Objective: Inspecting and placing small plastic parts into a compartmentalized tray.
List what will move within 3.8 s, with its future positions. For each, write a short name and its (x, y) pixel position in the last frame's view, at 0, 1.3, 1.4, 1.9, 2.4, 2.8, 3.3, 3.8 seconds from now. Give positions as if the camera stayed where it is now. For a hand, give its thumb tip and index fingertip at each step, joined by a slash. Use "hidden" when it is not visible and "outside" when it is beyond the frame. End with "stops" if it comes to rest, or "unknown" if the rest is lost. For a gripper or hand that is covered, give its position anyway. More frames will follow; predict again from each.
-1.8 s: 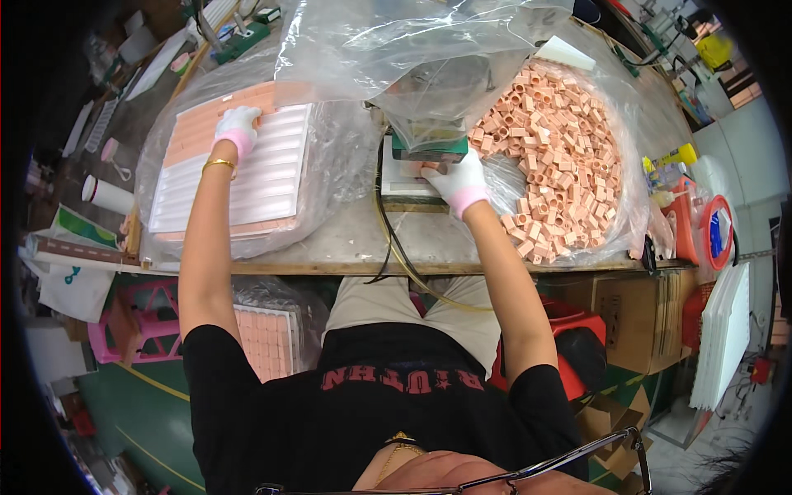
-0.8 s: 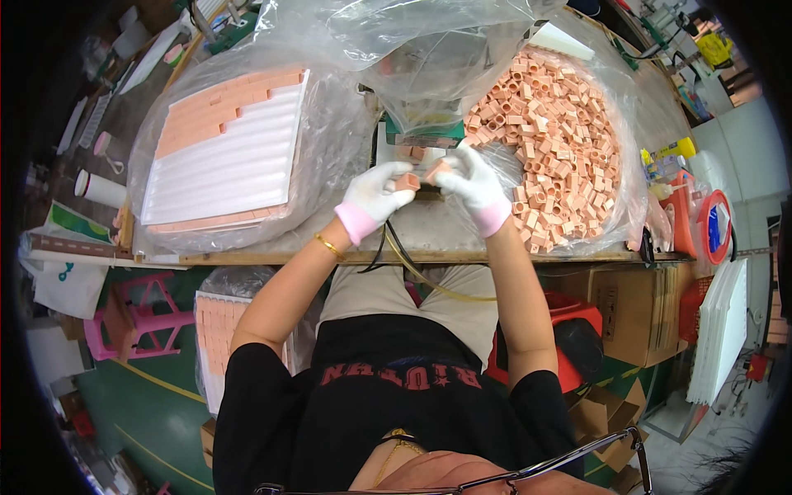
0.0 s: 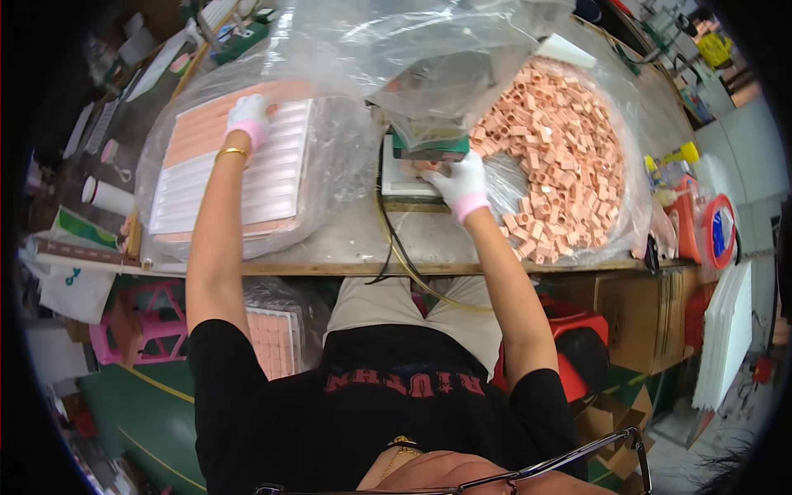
peach plastic tube part: (270, 109) (435, 197) (443, 200) (443, 200) (433, 197) (450, 173) hidden hidden
peach plastic tube part: hidden hidden hidden hidden hidden hidden (230, 129) (454, 222)
left hand: (272, 106)/(270, 101) (438, 213)/(434, 194) (443, 216)/(441, 197) (439, 218)/(437, 196) (423, 212)/(424, 189) (259, 132)/(263, 126) (232, 138)/(230, 124) (457, 233)/(455, 209)
right hand: (428, 174)/(438, 162) (443, 196)/(450, 176) (448, 200)/(457, 179) (449, 200)/(457, 179) (430, 209)/(438, 189) (449, 181)/(456, 166) (494, 152)/(491, 145) (490, 162)/(502, 152)

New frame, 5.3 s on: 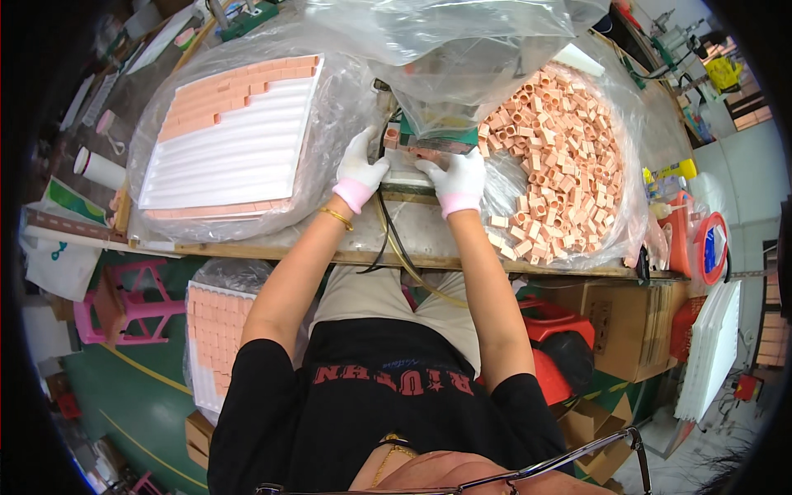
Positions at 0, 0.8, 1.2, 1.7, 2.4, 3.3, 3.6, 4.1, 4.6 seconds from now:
bunch of peach plastic tubes: hidden (410, 169) (265, 332) (224, 401) (221, 411) hidden hidden hidden hidden
bunch of peach plastic tubes: hidden (441, 177) (472, 196) (433, 205) (309, 317) (209, 366) (210, 363) hidden hidden
left hand: (383, 158)/(369, 125) (425, 181)/(421, 164) (291, 319)/(284, 308) (226, 398)/(227, 398) (277, 328)/(284, 316) (202, 357)/(208, 365) (200, 367)/(204, 372) (171, 288)/(158, 286) (309, 74)/(318, 69)
right hand: (422, 164)/(443, 156) (431, 194)/(445, 153) (467, 216)/(468, 186) (429, 230)/(431, 190) (317, 337)/(296, 297) (306, 316)/(291, 281) (306, 303)/(294, 269) (320, 300)/(311, 269) (417, 267)/(421, 240)

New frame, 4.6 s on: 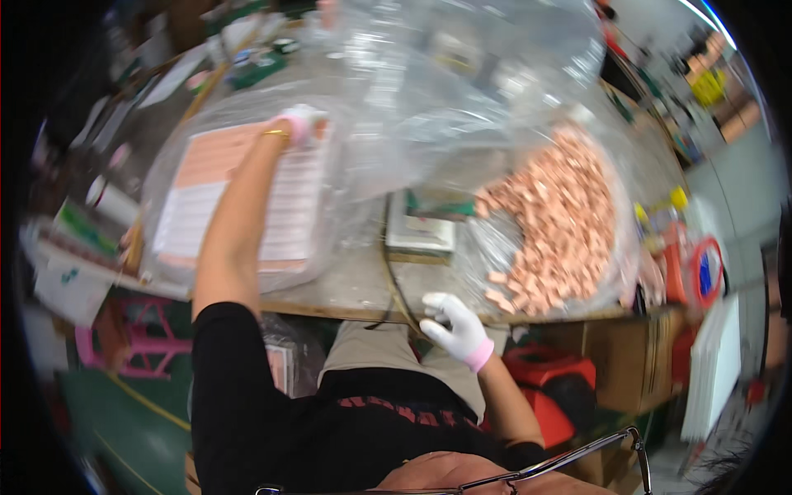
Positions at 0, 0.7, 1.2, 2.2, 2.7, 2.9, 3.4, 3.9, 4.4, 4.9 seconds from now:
peach plastic sleeve: hidden hidden (503, 232) (423, 236) (415, 218) hidden hidden hidden hidden hidden
peach plastic tube part: hidden hidden hidden (396, 250) (373, 219) (391, 220) (384, 241) (418, 253) (441, 255) (417, 212)
left hand: (320, 134)/(328, 128) (314, 150)/(320, 140) (318, 143)/(316, 131) (418, 262)/(412, 240) (392, 223)/(387, 211) (403, 223)/(401, 216) (403, 249)/(394, 232) (428, 266)/(424, 246) (439, 271)/(432, 237) (299, 134)/(300, 127)
right hand: (423, 324)/(426, 300) (492, 205)/(497, 191) (501, 239)/(509, 224) (431, 245)/(434, 238) (426, 227)/(428, 216) (421, 218)/(418, 209) (454, 221)/(460, 215) (487, 243)/(487, 234) (435, 270)/(439, 247) (427, 224)/(436, 207)

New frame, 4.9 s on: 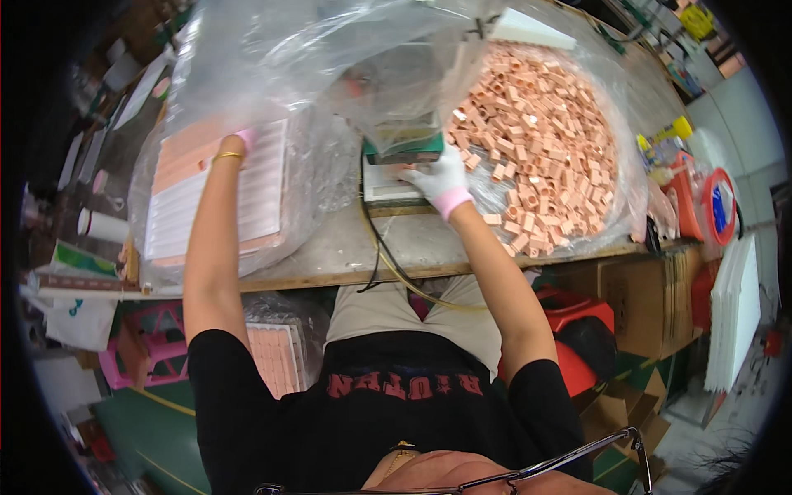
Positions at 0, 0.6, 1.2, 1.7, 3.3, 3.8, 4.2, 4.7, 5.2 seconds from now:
peach plastic tube part: (412, 166) (426, 175) hidden hidden hidden hidden hidden hidden hidden
peach plastic tube part: hidden (326, 123) (426, 198) (436, 174) hidden hidden hidden hidden hidden
peach plastic tube part: hidden hidden hidden hidden (445, 176) (419, 173) (419, 173) (419, 173) hidden
peach plastic tube part: hidden hidden hidden hidden hidden (245, 137) (336, 178) (420, 200) (431, 180)
left hand: (287, 108)/(288, 101) (324, 132)/(320, 121) (424, 214)/(416, 197) (302, 133)/(305, 123) (315, 151)/(315, 136) (239, 143)/(243, 136) (339, 185)/(337, 164) (414, 215)/(413, 182) (384, 186)/(368, 160)
right hand: (421, 175)/(429, 158) (489, 180)/(489, 175) (434, 207)/(438, 182) (440, 181)/(450, 172) (439, 191)/(450, 178) (476, 163)/(479, 155) (464, 183)/(469, 172) (426, 215)/(426, 194) (424, 188)/(439, 182)

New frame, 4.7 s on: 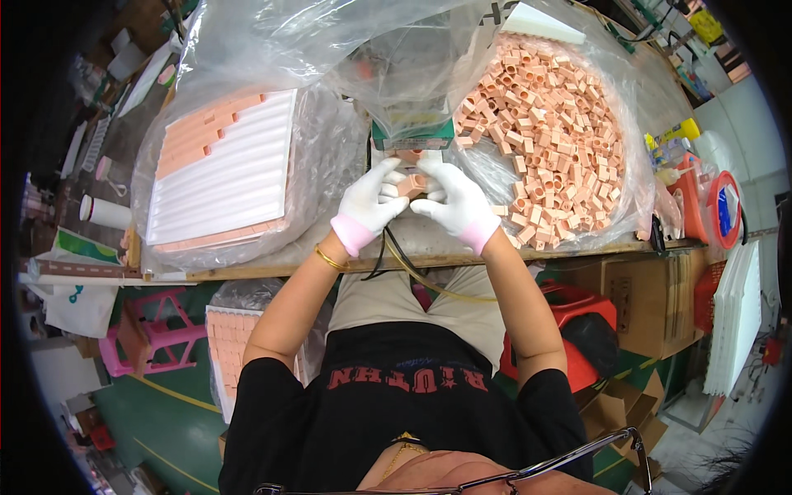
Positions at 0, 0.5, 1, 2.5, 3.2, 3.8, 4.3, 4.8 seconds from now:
peach plastic tube part: (411, 186) (421, 164) (417, 157) hidden hidden hidden hidden hidden
bunch of peach plastic tubes: hidden hidden hidden (277, 331) (289, 406) stops
bunch of peach plastic tubes: hidden hidden hidden (396, 210) (410, 215) (324, 335) (315, 368) (218, 382)
left hand: (405, 202)/(402, 167) (372, 173)/(354, 146) (369, 170)/(348, 142) (296, 327)/(288, 312) (299, 402)/(276, 398) (307, 366)/(305, 353) (300, 370)/(313, 350) (214, 373)/(218, 376)
right hand: (418, 201)/(417, 180) (415, 173)/(430, 166) (423, 169)/(444, 161) (399, 230)/(383, 187) (411, 234)/(398, 197) (335, 351)/(309, 322) (321, 377)/(287, 366) (319, 357)/(291, 342)

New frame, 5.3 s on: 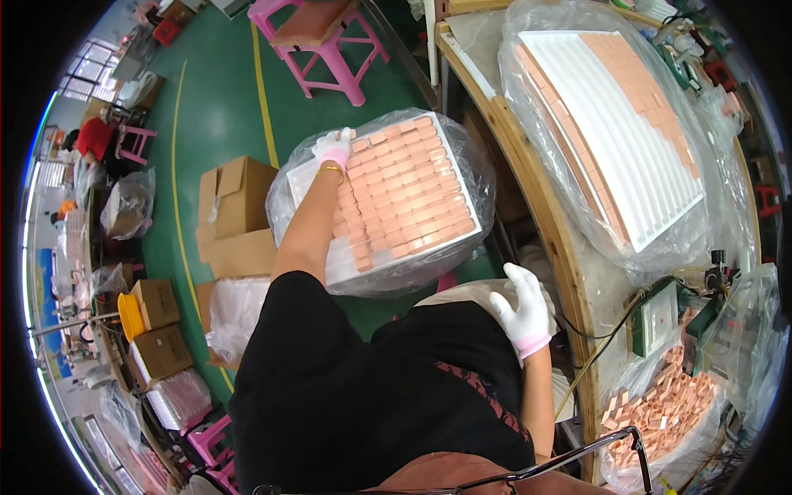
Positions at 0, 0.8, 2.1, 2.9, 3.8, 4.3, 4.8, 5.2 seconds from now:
peach plastic tube part: hidden hidden (581, 41) (650, 354) (668, 326) (668, 326) (668, 326) hidden
peach plastic tube part: hidden hidden hidden hidden (645, 141) (640, 315) (651, 334) (648, 309)
left hand: (350, 130)/(342, 136) (317, 157)/(313, 148) (588, 53)/(577, 45) (650, 336)/(648, 347) (648, 149)/(666, 155) (643, 326)/(658, 321) (652, 174)/(660, 167) (642, 132)/(659, 134)
right hand: (494, 297)/(508, 267) (505, 300)/(519, 273) (666, 357)/(672, 353) (639, 358)/(661, 354) (657, 368)/(661, 365) (644, 341)/(659, 329) (651, 333)/(658, 336) (663, 347)/(668, 346)

